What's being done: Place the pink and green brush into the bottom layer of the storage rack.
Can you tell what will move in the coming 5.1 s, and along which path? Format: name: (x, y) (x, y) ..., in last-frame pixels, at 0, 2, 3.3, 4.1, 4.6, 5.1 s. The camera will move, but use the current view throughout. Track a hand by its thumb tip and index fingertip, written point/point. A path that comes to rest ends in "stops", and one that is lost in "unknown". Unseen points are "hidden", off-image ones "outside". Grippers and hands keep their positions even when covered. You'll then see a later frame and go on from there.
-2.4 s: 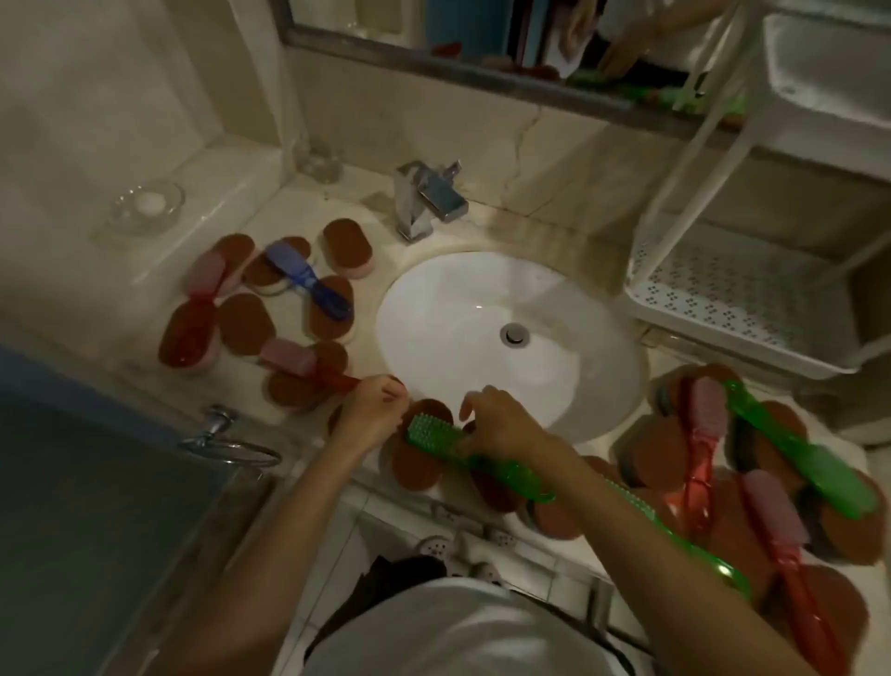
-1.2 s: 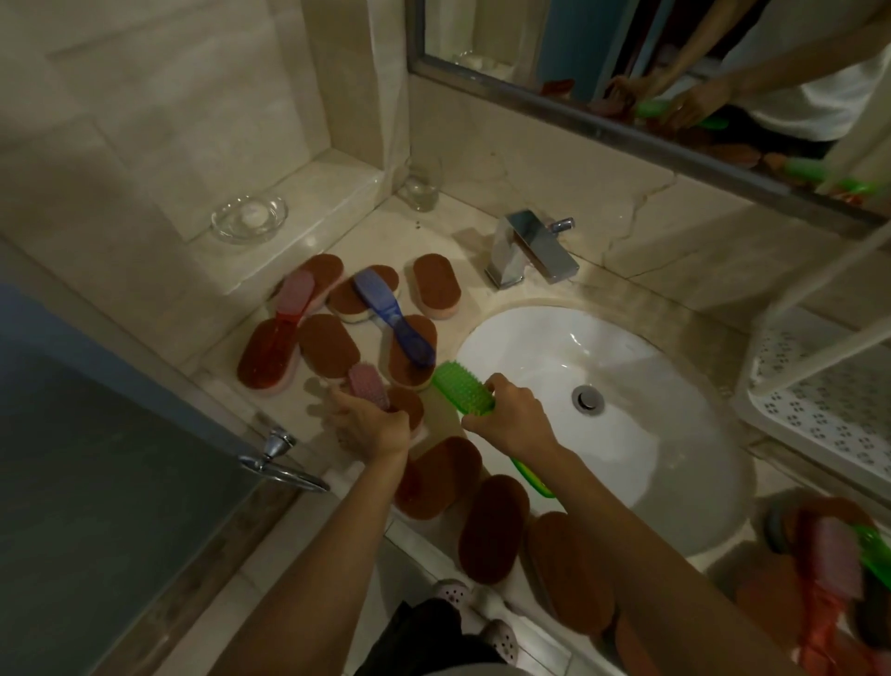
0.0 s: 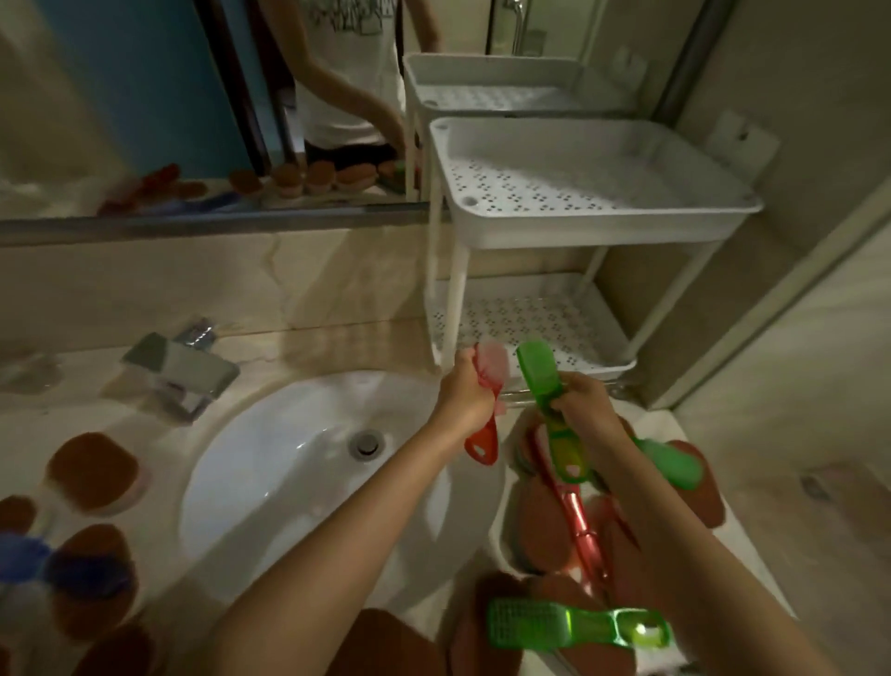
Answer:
red brush with pink bristles: (487, 401) (455, 324) (459, 334) stops
green brush: (553, 410) (470, 347) (463, 323) stops
red brush with pink bristles: (574, 513) (574, 513) (568, 494) (537, 442) (506, 360) (515, 347)
green brush: (657, 459) (657, 459) (657, 459) (626, 399) (584, 338) (559, 322)
left hand: (495, 393)/(488, 357) (458, 336)/(434, 300) (566, 460)/(567, 464) (561, 408)/(545, 397) (531, 359)/(511, 337) (518, 340)/(514, 335)
right hand: (559, 413)/(537, 394) (505, 337)/(500, 342) (580, 496)/(577, 508) (628, 408)/(616, 402) (592, 363)/(561, 350) (559, 349)/(536, 330)

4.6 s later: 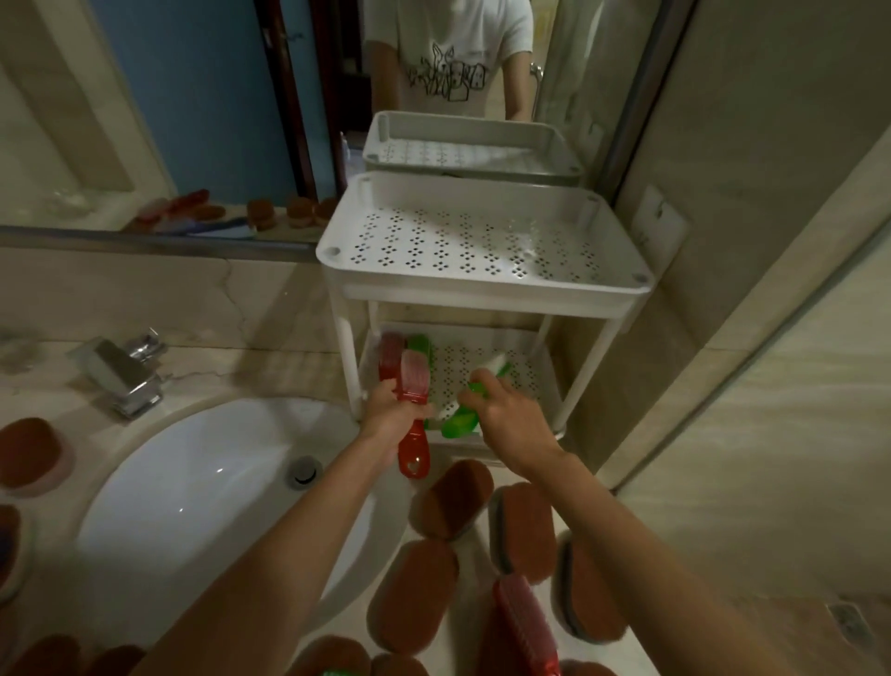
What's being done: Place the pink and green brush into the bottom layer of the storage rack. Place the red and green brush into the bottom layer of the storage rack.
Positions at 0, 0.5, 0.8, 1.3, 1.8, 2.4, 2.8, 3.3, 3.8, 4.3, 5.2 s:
red brush with pink bristles: (414, 411) (447, 399) (447, 383) (448, 389) (441, 388) (442, 387) (442, 386) (444, 375) stops
green brush: (475, 400) (485, 385) (475, 386) (492, 390) (467, 388) stops
green brush: outside outside outside outside outside outside outside outside outside (458, 609) (597, 576)
left hand: (434, 414)/(424, 388) (447, 391)/(448, 386) (439, 377)/(437, 381) (438, 375)/(431, 385) (431, 379)/(425, 389) (432, 386)/(435, 398) (427, 380)/(433, 396) (401, 440)/(408, 446) (333, 558)/(344, 561) (352, 524)/(364, 525) (511, 543)/(509, 542)
right hand: (494, 428)/(467, 409) (487, 407)/(471, 384) (492, 394)/(484, 394) (499, 388)/(501, 382) (476, 389)/(472, 387) (480, 391)/(474, 383) (479, 395)/(474, 388) (460, 485)/(451, 464) outside/(365, 656) (432, 615)/(457, 548) (575, 580)/(593, 541)

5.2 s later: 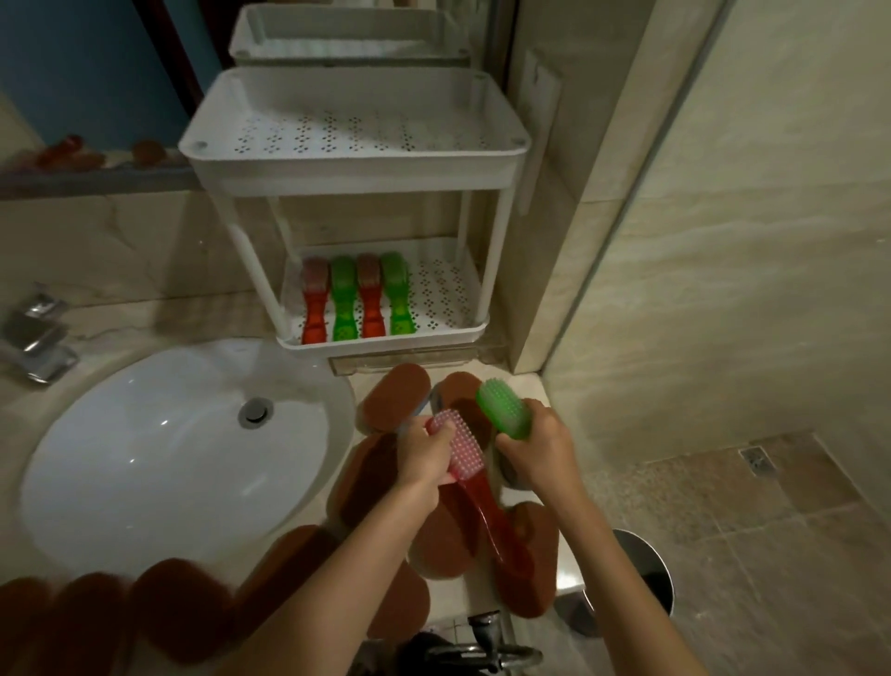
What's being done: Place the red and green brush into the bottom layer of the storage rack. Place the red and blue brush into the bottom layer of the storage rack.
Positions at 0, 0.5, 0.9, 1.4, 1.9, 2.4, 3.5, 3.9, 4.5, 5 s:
red brush with pink bristles: (477, 488) (434, 341) (434, 308) (437, 316) (433, 314) (430, 311) (431, 288) stops
green brush: (518, 429) (468, 331) (456, 300) (456, 309) (455, 303) (449, 290) (451, 278) stops
left hand: (445, 421)/(444, 422) (391, 275)/(392, 285) (431, 255)/(435, 260) (424, 280)/(425, 288) (421, 281)/(420, 298) (419, 292)/(418, 314) (84, 427)/(95, 416) outside outside outside
right hand: (500, 437)/(515, 405) (442, 325)/(453, 320) (445, 284)/(451, 291) (431, 283)/(443, 291) (441, 267)/(435, 278) (447, 281)/(464, 270) (198, 403)/(188, 390) outside outside outside

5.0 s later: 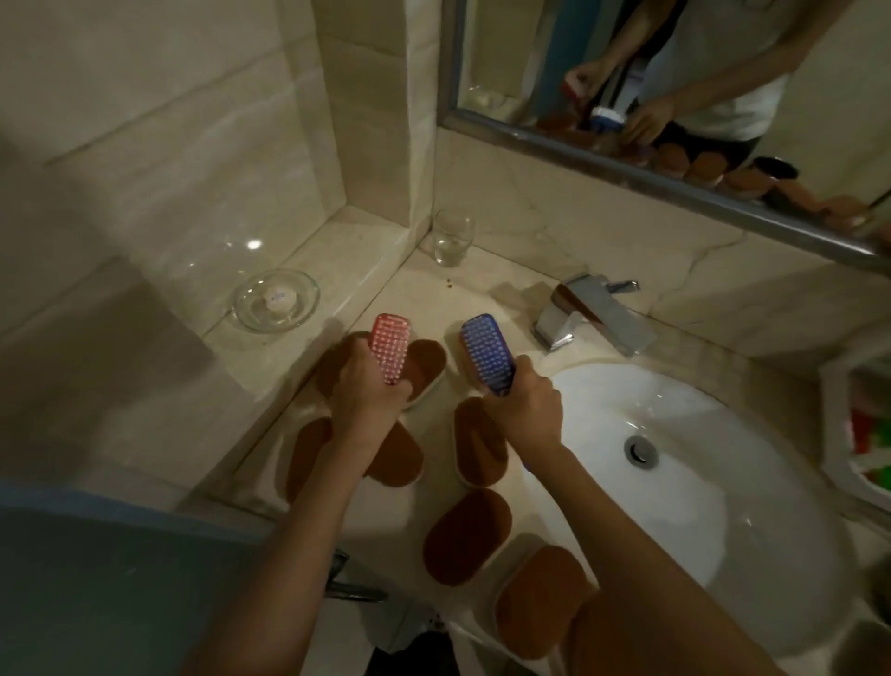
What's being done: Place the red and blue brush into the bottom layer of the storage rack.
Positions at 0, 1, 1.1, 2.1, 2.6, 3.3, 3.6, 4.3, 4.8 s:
red brush with pink bristles: (381, 374) outside outside outside outside outside outside outside outside
blue brush: (498, 374) outside outside outside outside outside outside outside outside
left hand: (402, 378)/(371, 340) outside outside outside outside outside outside outside outside/(873, 659)
right hand: (488, 387)/(503, 367) outside outside outside outside outside outside outside outside

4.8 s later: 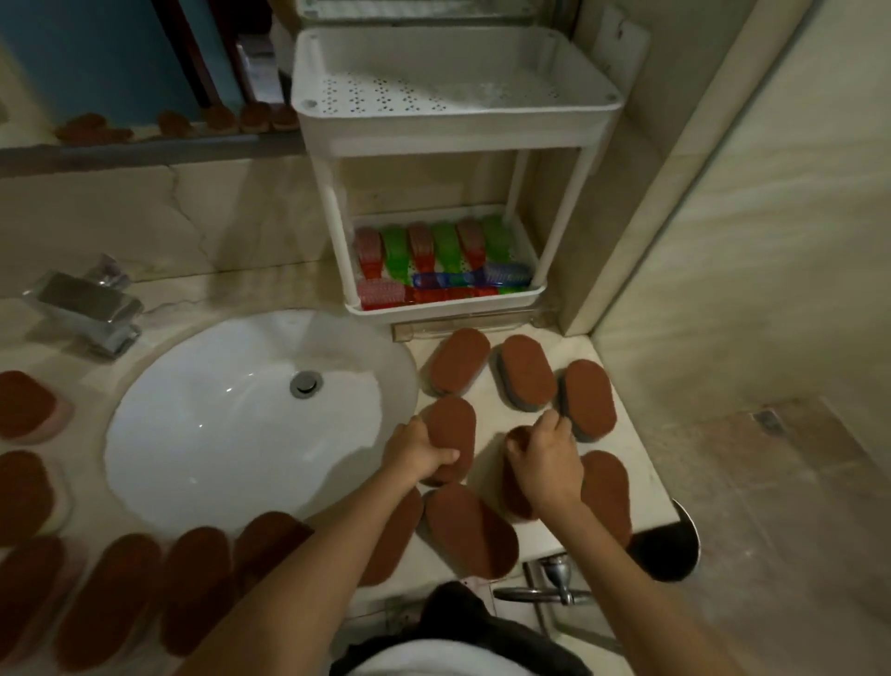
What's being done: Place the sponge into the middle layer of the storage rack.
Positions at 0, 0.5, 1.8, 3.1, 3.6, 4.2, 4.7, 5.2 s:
brown-topped blue oval sponge: (447, 439) (457, 417) (375, 88) (356, 78) (356, 69) (346, 71) stops
brown-topped pink oval sponge: (523, 471) (523, 432) (444, 85) (413, 88) (416, 82) (407, 72) stops
brown-topped gray oval sponge: (523, 371) (523, 371) (523, 371) (523, 371) (523, 371) (523, 371) (519, 362) (507, 351)
left hand: (461, 450)/(426, 429) (453, 435)/(434, 419) (356, 49)/(325, 33) (351, 84)/(325, 33) (344, 11)/outside (433, 292)/(437, 280) (463, 378)/(433, 364) (452, 371)/(424, 356)
right hand: (508, 436)/(538, 425) (497, 445)/(547, 416) (418, 36)/(467, 25) (396, 88)/(403, 53) (385, 82)/(409, 20) (514, 284)/(511, 277) (521, 381)/(542, 367) (510, 360)/(534, 340)

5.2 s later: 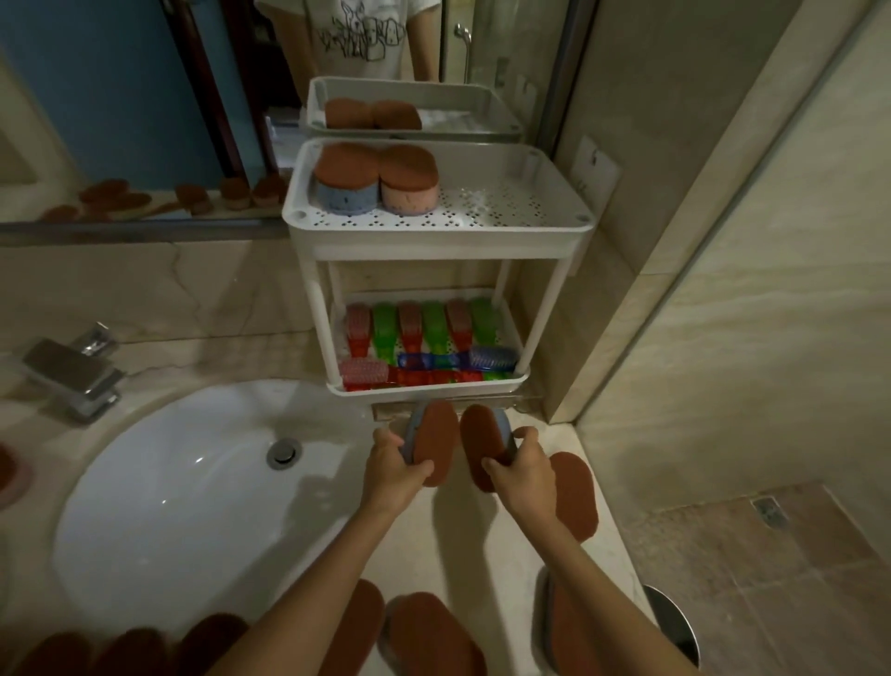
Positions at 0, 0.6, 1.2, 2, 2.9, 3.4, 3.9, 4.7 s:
brown-topped blue-gray oval sponge: (432, 442) (449, 254) (482, 180) (468, 196) (461, 181) stops
brown-topped gray oval sponge: (486, 445) (535, 278) (542, 181) (516, 200) (508, 179) (508, 178) (516, 176) (516, 176)
left hand: (428, 462)/(401, 445) (441, 282)/(402, 260) (473, 176)/(448, 176) (475, 214)/(474, 170) (442, 182)/(467, 146) (466, 185)/(473, 152) (464, 140)/(450, 118) (374, 652)/(346, 548)
right hand: (488, 454)/(514, 433) (531, 298)/(577, 272) (560, 157)/(583, 147) (519, 184)/(525, 191) (497, 182)/(497, 163) (500, 203)/(502, 156) (505, 154)/(506, 164) (401, 653)/(424, 582)

